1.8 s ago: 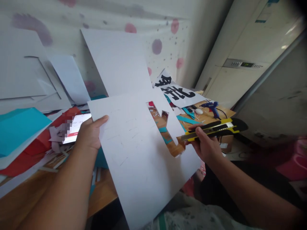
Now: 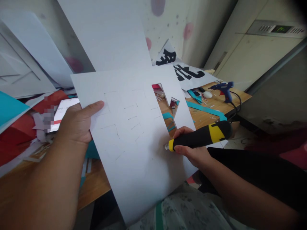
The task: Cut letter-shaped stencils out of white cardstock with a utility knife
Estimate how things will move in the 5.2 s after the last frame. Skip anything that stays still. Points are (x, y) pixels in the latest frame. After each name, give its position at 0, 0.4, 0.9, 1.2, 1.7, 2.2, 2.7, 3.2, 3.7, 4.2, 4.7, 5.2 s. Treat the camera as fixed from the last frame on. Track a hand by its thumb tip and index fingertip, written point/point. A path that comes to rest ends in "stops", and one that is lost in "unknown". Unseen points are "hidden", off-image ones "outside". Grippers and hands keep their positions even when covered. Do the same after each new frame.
yellow and black utility knife: (199, 137) (198, 138) (196, 134) (197, 133) (200, 131) (201, 130) (207, 124) (199, 138) (196, 142) (199, 146) (203, 151) (198, 150)
left hand: (108, 105)/(103, 97) (111, 108)/(105, 98) (111, 109)/(106, 98) (112, 109)/(106, 98) (112, 110)/(107, 99) (112, 110)/(107, 100) (103, 107)/(99, 97) (107, 110)/(105, 101) (107, 110)/(105, 100) (105, 109)/(101, 101) (107, 109)/(102, 101) (109, 107)/(105, 101)
right hand: (173, 148)/(175, 139) (171, 149)/(173, 140) (172, 148)/(174, 139) (173, 146)/(175, 137) (175, 140)/(179, 135) (176, 139)/(179, 134) (181, 128)/(185, 130) (172, 132)/(176, 129) (170, 134)/(173, 131) (174, 139)/(176, 136) (176, 144)/(178, 141) (170, 141)/(172, 137)

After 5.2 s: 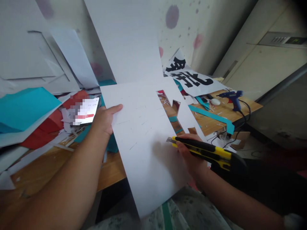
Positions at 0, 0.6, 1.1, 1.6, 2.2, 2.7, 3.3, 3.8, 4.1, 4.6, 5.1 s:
white cardstock sheet with letter cutout: (152, 137) (152, 137) (153, 137) (157, 136) (154, 135) (153, 135) (150, 134) (149, 131) (149, 128) (154, 126) (153, 127)
yellow and black utility knife: (204, 151) (187, 144) (189, 149) (209, 148) (208, 156) (205, 154) (200, 150) (198, 146) (201, 143) (203, 143) (205, 142)
left hand: (126, 107)/(122, 102) (126, 106)/(123, 101) (126, 106)/(123, 101) (124, 106)/(123, 101) (127, 108)/(124, 104) (128, 108)/(124, 104) (129, 108)/(126, 103) (132, 109)/(128, 101) (133, 110)/(129, 100) (140, 120)/(139, 106) (141, 119)/(139, 105)
right hand: (177, 142)/(180, 138) (164, 136)/(169, 128) (166, 140)/(168, 134) (182, 138)/(185, 134) (181, 152)/(181, 146) (184, 164)/(181, 154) (183, 160)/(182, 151) (179, 158)/(180, 151) (183, 151)/(183, 147) (181, 152)/(186, 147) (182, 153)/(187, 146)

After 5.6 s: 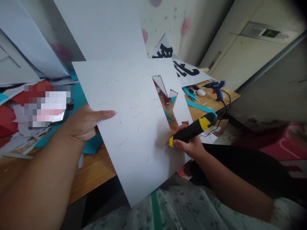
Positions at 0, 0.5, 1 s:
right hand: (171, 141)/(176, 136) (174, 138)/(179, 134) (178, 133)/(182, 130)

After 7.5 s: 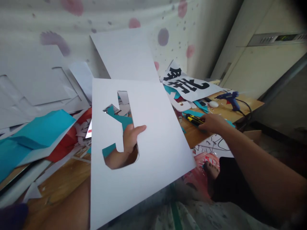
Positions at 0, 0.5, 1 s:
white cardstock sheet with letter cutout: hidden (135, 138) (129, 133)
yellow and black utility knife: (197, 120) (192, 145) (191, 154)
right hand: (200, 126)/(201, 122) (187, 148)/(188, 146) (184, 157)/(188, 150)

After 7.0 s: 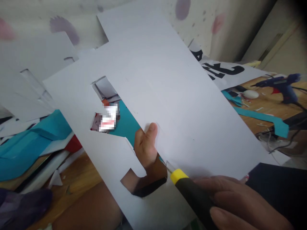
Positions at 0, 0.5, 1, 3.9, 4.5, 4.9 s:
white cardstock sheet with letter cutout: (154, 125) (155, 125) (155, 126) hidden hidden (165, 139)
yellow and black utility knife: hidden hidden (217, 206) hidden (287, 169) (287, 161)

